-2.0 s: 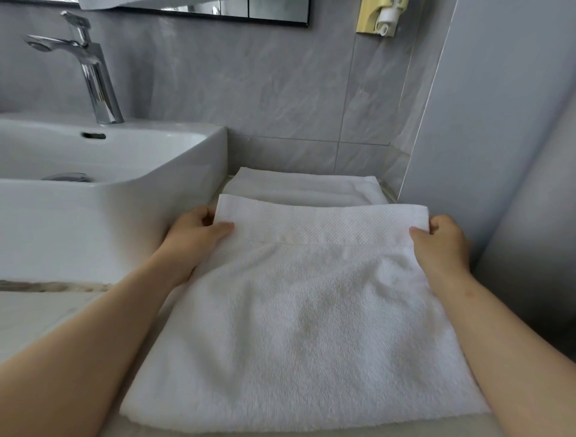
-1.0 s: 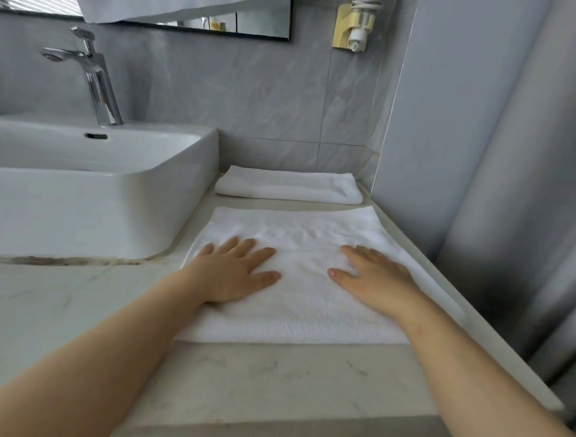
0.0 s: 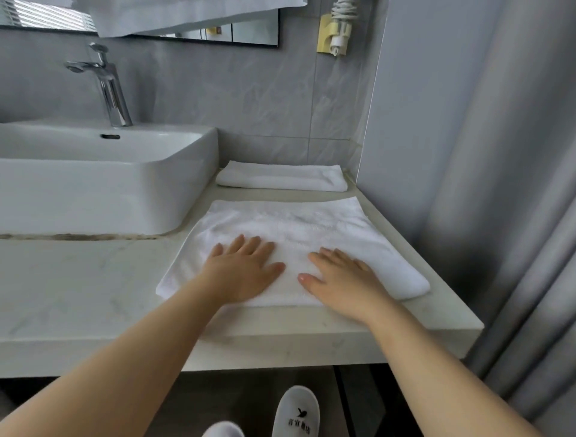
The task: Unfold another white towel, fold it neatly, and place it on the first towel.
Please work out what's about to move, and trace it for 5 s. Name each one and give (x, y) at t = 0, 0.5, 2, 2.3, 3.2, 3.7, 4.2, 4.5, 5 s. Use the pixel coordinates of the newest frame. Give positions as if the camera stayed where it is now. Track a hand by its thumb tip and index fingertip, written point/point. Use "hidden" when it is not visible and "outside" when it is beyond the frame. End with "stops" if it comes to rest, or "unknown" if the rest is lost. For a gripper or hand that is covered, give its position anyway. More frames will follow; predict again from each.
white towel: (292, 248) (288, 255) (289, 255) (289, 267) (286, 268) (285, 275) (292, 247) (287, 252) (286, 248)
left hand: (282, 258)/(274, 232) (274, 226)/(277, 205) (210, 294)/(233, 250) (189, 362)/(223, 273) (169, 298)/(183, 282) (175, 288)/(182, 291) (188, 251)/(189, 250) (190, 238)/(190, 237) (198, 212)/(188, 215)
right hand: (299, 265)/(308, 241) (278, 230)/(281, 215) (355, 294)/(349, 260) (356, 352)/(353, 282) (405, 288)/(405, 289) (405, 276)/(405, 277) (397, 226)/(399, 239) (378, 221)/(384, 232) (383, 218)/(386, 232)

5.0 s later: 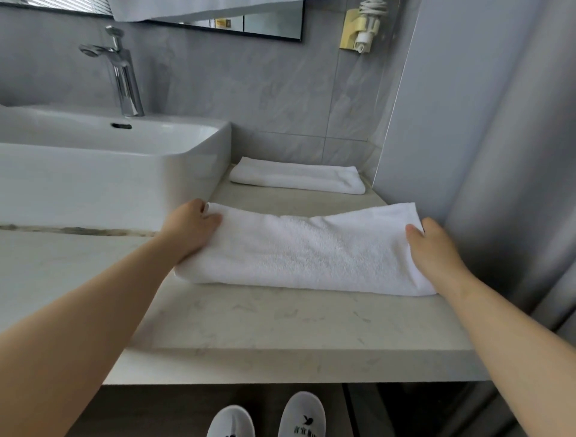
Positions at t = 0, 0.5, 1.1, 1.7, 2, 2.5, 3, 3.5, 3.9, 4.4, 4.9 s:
white towel: (308, 252) (311, 255) (309, 256) (309, 257) (313, 255) (306, 257) (305, 258) (310, 260) (315, 264) (313, 256) (314, 214)
left hand: (218, 210)/(206, 213) (227, 217)/(219, 214) (214, 217)/(220, 209) (216, 216)/(226, 209) (215, 222)/(229, 217) (212, 218)/(226, 215) (286, 242)/(282, 224) (252, 231)/(243, 223) (241, 241)/(201, 226) (230, 233)/(232, 235) (230, 198)/(233, 197)
right hand: (412, 225)/(414, 239) (405, 236)/(406, 240) (400, 240)/(406, 239) (405, 242)/(406, 224) (387, 221)/(401, 223) (392, 232)/(388, 217) (316, 238)/(321, 224) (376, 240)/(386, 253) (398, 257)/(422, 257) (399, 256)/(414, 258) (395, 213)/(408, 210)

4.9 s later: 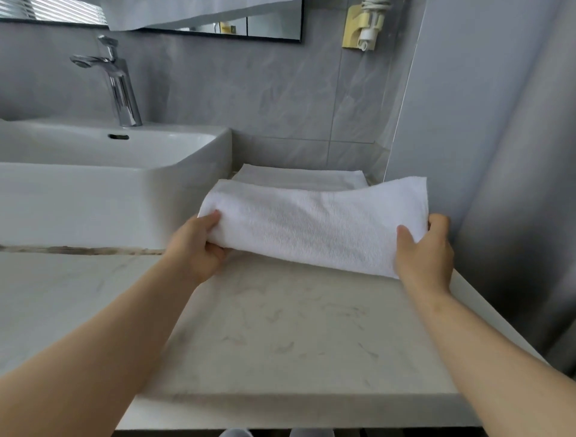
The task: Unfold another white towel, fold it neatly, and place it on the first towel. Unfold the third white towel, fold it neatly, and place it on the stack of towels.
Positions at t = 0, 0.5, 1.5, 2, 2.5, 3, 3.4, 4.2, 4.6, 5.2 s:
white towel: (315, 227) (311, 170) (301, 175) (300, 174) (300, 174) (300, 174) (300, 174) hidden hidden hidden
left hand: (224, 212)/(227, 210) (241, 156)/(243, 154) (237, 170)/(238, 156) (273, 186)/(269, 177) (261, 235)/(259, 219) (258, 261)/(255, 253) (241, 256)/(240, 257) outside outside outside
right hand: (405, 225)/(420, 221) (373, 171)/(384, 169) (362, 174)/(366, 160) (324, 188)/(330, 175) (312, 243)/(321, 225) (307, 265)/(312, 244) (264, 271)/(269, 264) outside outside outside

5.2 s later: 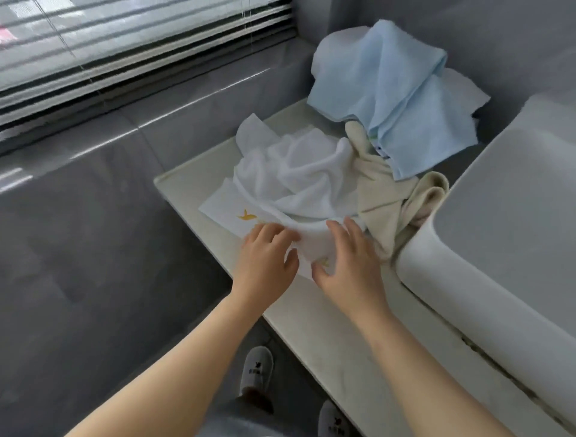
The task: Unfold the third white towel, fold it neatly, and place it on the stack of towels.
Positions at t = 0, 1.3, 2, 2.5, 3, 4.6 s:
white towel with gold logo: (301, 180) (305, 155) (382, 221) (339, 256) (357, 305) outside
left hand: (290, 251)/(292, 242) (289, 191)/(276, 130) (331, 141)/(342, 151) (332, 200)/(345, 208) (357, 280)/(366, 294) outside
right hand: (314, 268)/(327, 225) (304, 153)/(322, 148) (466, 216)/(440, 197) (373, 237)/(370, 231) (445, 258)/(408, 250) outside

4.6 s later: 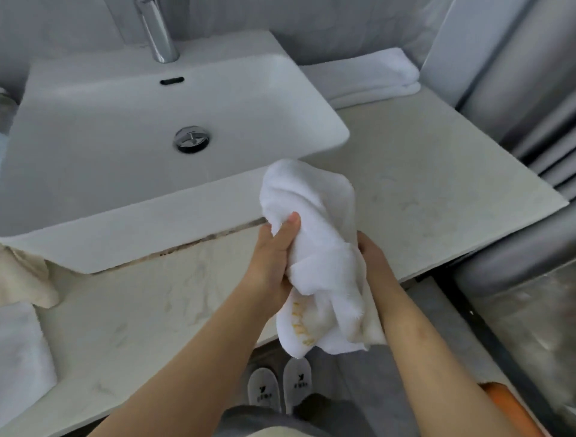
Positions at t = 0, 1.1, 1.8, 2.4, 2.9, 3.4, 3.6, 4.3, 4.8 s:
white towel with gold logo: (317, 254) (423, 176) (427, 188) (425, 208) (401, 190) (391, 194) (395, 194) stops
left hand: (302, 207)/(308, 207) (389, 183)/(355, 170) (405, 221)/(400, 195) (443, 151)/(436, 150) (378, 147)/(388, 151) (372, 154)/(358, 130) (378, 153)/(376, 135) (364, 160)/(368, 169) (386, 158)/(378, 147)
right hand: (326, 235)/(328, 246) (443, 159)/(441, 169) (435, 195)/(429, 171) (438, 178)/(441, 179) (419, 150)/(416, 156) (416, 144)/(410, 129) (415, 149)/(410, 142) (412, 150)/(406, 130) (415, 148)/(414, 122)

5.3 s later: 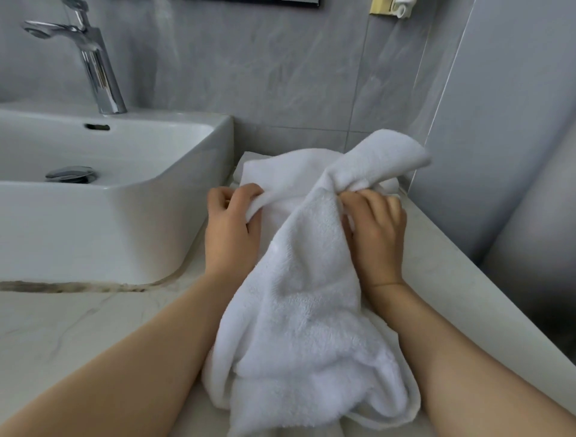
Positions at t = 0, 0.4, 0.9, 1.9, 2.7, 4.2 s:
white towel with gold logo: (306, 288) (302, 252) (303, 245) (309, 247) (314, 239) (319, 355)
left hand: (258, 206)/(259, 187) (261, 181)/(269, 159) (249, 205)/(253, 197) (247, 241)/(247, 248) (231, 227)/(204, 208) (278, 247)/(277, 228)
right hand: (345, 212)/(342, 195) (333, 193)/(345, 165) (359, 204)/(361, 197) (335, 304)/(340, 298) (429, 245)/(418, 248) (346, 317)/(347, 290)

